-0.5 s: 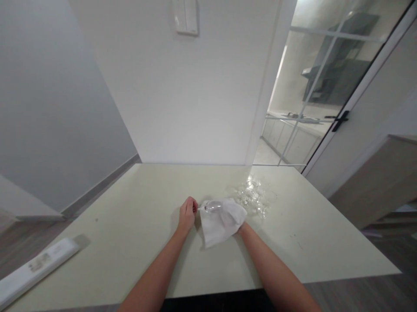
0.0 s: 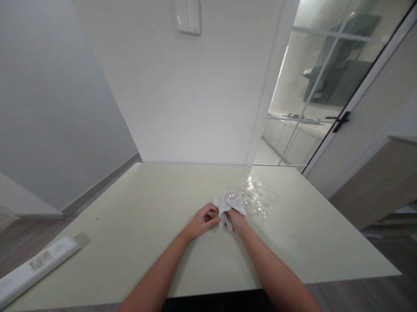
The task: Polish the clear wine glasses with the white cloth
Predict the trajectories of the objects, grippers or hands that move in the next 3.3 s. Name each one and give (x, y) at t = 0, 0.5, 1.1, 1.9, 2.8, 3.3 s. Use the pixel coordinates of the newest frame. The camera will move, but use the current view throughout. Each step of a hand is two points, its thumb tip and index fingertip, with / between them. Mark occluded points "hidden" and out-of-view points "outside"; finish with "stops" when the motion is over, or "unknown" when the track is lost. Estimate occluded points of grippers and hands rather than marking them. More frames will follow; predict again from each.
clear wine glass: (229, 200) (214, 210) stops
white cloth: (231, 209) (222, 220) (221, 220) hidden (221, 219) (221, 221)
left hand: (220, 219)/(218, 215) (214, 213)/(210, 201) (212, 211)/(211, 199) (212, 210)/(212, 200) (212, 210)/(212, 201) (212, 213)/(212, 203)
right hand: (223, 205)/(220, 205) (209, 220)/(205, 215) (208, 221)/(206, 210) unknown

